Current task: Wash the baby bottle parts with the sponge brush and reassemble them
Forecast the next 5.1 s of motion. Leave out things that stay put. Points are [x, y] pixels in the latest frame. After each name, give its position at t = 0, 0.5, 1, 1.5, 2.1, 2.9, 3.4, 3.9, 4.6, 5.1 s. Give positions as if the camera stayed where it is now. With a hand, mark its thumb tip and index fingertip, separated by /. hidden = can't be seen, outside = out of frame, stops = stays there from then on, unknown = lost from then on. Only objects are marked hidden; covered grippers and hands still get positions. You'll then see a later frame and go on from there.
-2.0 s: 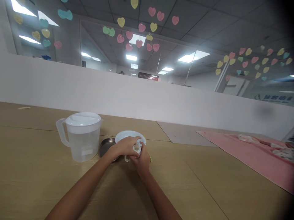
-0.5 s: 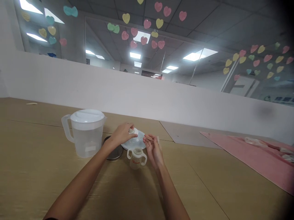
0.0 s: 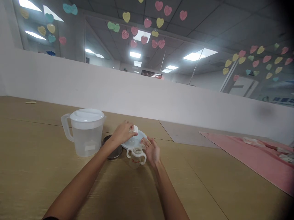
white screw collar ring: [135, 130] [134, 129] [134, 129] [133, 129] [141, 142] [144, 148] [146, 146] [145, 141] [132, 144] [132, 144]
clear silicone nipple: [132, 129] [131, 129] [131, 129] [130, 129] [137, 138] [136, 137] hidden hidden hidden hidden
left hand: [138, 132]/[133, 131] [136, 132]/[132, 129] [136, 132]/[132, 129] [136, 133]/[130, 130] [141, 146]/[137, 141] [140, 141]/[140, 137] [133, 138]/[134, 137] [148, 144]/[145, 142] [127, 116]/[129, 110] [57, 111]/[62, 108]
right hand: [152, 138]/[147, 138] [144, 141]/[143, 137] [141, 144]/[138, 143] [132, 154]/[135, 144] [140, 150]/[145, 137] [140, 150]/[145, 140] [143, 148]/[148, 139] [143, 145]/[151, 137] [146, 144]/[150, 136] [147, 143]/[149, 137]

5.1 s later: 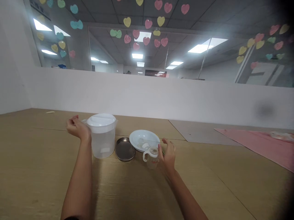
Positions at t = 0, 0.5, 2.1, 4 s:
translucent lidded pitcher: [102, 136] [109, 133] [131, 135] hidden
left hand: [75, 119]/[79, 116] [93, 111]/[97, 118] [129, 112]/[126, 121] unknown
right hand: [160, 145]/[162, 138] [160, 145]/[161, 140] [159, 147]/[156, 150] [173, 145]/[170, 143]

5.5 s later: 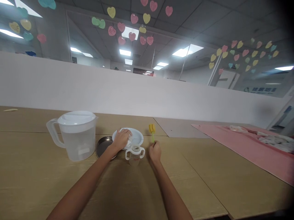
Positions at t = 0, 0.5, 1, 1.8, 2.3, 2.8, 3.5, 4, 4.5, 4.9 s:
yellow sponge brush with green handle: [153, 133] [140, 126] [141, 127] [142, 126] [140, 129] [140, 129] [140, 130] [141, 129] [144, 128] [140, 131]
thin straw with white weight and disc: hidden [125, 123] [125, 127] [116, 132] [105, 150] [103, 145] stops
clear dome bottle cap: hidden hidden hidden hidden hidden hidden hidden hidden [127, 126] [131, 121]
left hand: [128, 135]/[132, 136] [129, 122]/[129, 121] [130, 124]/[130, 124] [117, 128]/[117, 129] [116, 137]/[115, 137] [130, 139]/[129, 139] [132, 138]/[130, 138] [133, 140]/[133, 136] [131, 128]/[129, 123] [129, 118]/[131, 118]
right hand: [154, 143]/[152, 142] [146, 143]/[145, 137] [147, 143]/[146, 137] [148, 142]/[147, 138] [147, 143]/[146, 138] [147, 143]/[145, 138] [147, 143]/[145, 140] [149, 143]/[147, 139] [150, 142]/[148, 139] [148, 145]/[145, 144]

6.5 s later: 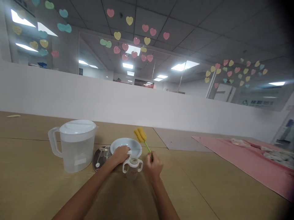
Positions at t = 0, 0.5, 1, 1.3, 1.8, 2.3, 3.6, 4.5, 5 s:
yellow sponge brush with green handle: [144, 140] [142, 141] [141, 141] [142, 141] [140, 142] [140, 142] [141, 141] [140, 141] [137, 142]
white screw collar ring: [130, 153] hidden hidden hidden [129, 140] [129, 148] [130, 154] stops
clear silicone nipple: hidden hidden hidden hidden hidden hidden [126, 135] [126, 134] [119, 135]
right hand: [151, 153]/[149, 157] [149, 153]/[147, 157] [148, 154]/[147, 157] [149, 153]/[147, 157] [148, 154]/[147, 157] [148, 153]/[147, 157] [148, 153]/[147, 156] [145, 154]/[144, 158] [145, 155]/[143, 158]

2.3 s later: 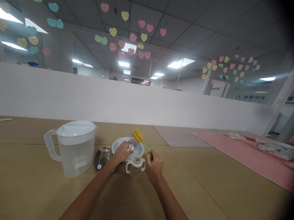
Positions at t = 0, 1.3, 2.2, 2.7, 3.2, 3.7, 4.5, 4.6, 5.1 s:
white screw collar ring: [130, 147] [132, 153] [132, 153] [132, 153] [132, 153] [130, 147] [126, 135] [127, 134] [122, 131]
clear silicone nipple: hidden [131, 135] [132, 134] [124, 136] [117, 148] [109, 163] stops
left hand: [132, 150]/[133, 143] [130, 134]/[130, 128] [132, 135]/[132, 136] [121, 137]/[120, 136] unknown

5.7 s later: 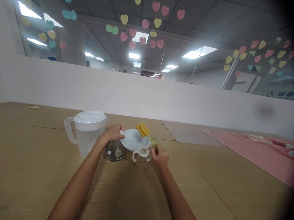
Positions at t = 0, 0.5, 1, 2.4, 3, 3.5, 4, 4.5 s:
yellow sponge brush with green handle: [147, 134] [146, 134] [146, 134] [142, 140] [141, 142] [142, 139] [163, 134] [153, 144]
clear baby bottle with white handles: [142, 158] [142, 158] [142, 158] [129, 131] [131, 133] [130, 129] [130, 130] [145, 157]
white screw collar ring: [122, 133] [120, 146] [118, 153] stops
left hand: [123, 135]/[122, 131] [120, 148]/[119, 145] [116, 151]/[119, 143] [128, 132]/[135, 128] [137, 136]/[140, 135] [136, 133]/[141, 131] [133, 133]/[135, 124] [149, 163]/[150, 140]
right hand: [154, 147]/[153, 150] [154, 146]/[153, 150] [154, 146]/[153, 150] [151, 149]/[150, 151] [149, 149]/[149, 151] [151, 148]/[150, 149] [166, 146]/[164, 146] [151, 152]/[154, 150]

